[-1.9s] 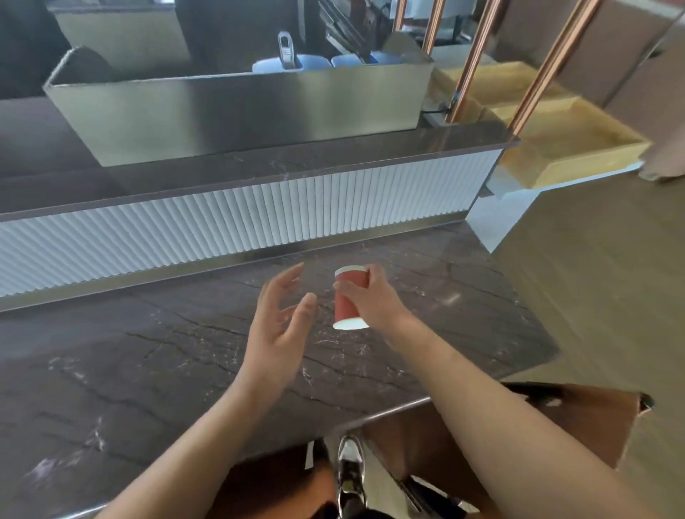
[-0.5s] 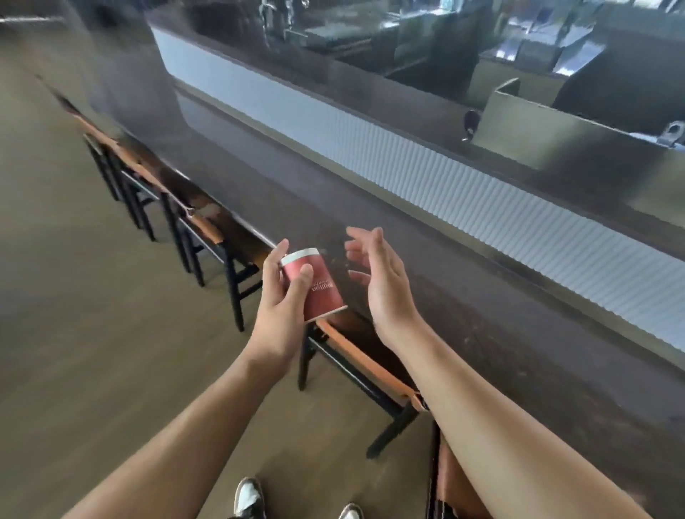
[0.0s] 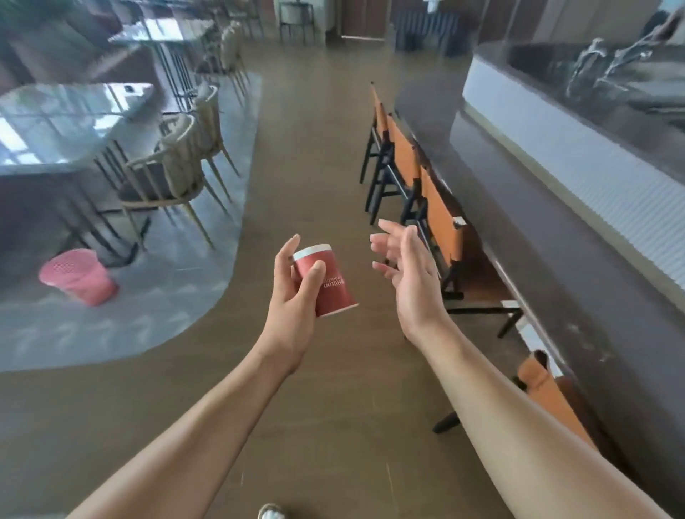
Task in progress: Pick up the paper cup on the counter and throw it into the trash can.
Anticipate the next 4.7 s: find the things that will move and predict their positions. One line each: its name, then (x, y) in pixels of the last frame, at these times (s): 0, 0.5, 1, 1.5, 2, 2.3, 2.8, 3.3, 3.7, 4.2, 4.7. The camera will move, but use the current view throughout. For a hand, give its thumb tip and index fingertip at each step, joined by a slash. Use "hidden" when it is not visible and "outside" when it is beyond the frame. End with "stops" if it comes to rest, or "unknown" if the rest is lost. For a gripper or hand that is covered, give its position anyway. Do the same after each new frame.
red paper cup: (325, 280) (83, 276) (16, 234) outside outside outside outside outside (15, 227) (62, 262) (67, 261)
left hand: (319, 262)/(303, 235) (43, 253)/(22, 237) outside outside outside outside outside outside outside (48, 247)/(49, 252) (39, 240)/(36, 246)
right hand: (405, 228)/(376, 223) (121, 189)/(108, 197) (28, 141)/(22, 162) (16, 108)/(4, 124) outside outside outside outside (6, 174)/(14, 187) (58, 217)/(58, 223) (58, 218)/(59, 224)

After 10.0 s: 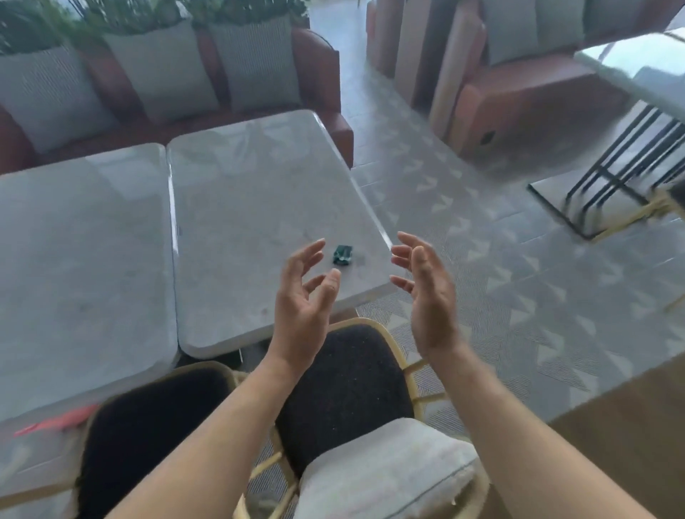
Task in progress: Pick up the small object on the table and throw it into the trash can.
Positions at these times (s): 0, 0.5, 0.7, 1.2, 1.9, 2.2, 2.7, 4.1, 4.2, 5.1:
small dark green wrapper: (342, 256) (342, 256) (342, 256) (350, 250) (210, 334) outside hidden hidden hidden outside
left hand: (337, 270)/(326, 243) (352, 249)/(336, 231) (352, 254)/(334, 234) (350, 259)/(349, 250) (233, 334)/(216, 309) outside unknown
right hand: (417, 248)/(394, 234) (392, 224)/(382, 224) (391, 230)/(381, 229) (402, 227)/(391, 226) (276, 269)/(254, 263) outside unknown

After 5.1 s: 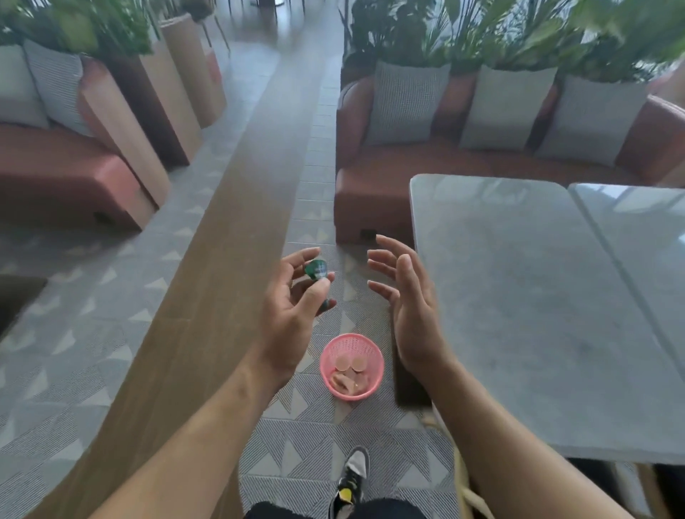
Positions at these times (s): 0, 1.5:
small dark green wrapper: (317, 272) (345, 346)
left hand: (326, 277)/(321, 251) (346, 352)/(347, 340)
right hand: (398, 250)/(375, 235) (374, 339)/(370, 339)

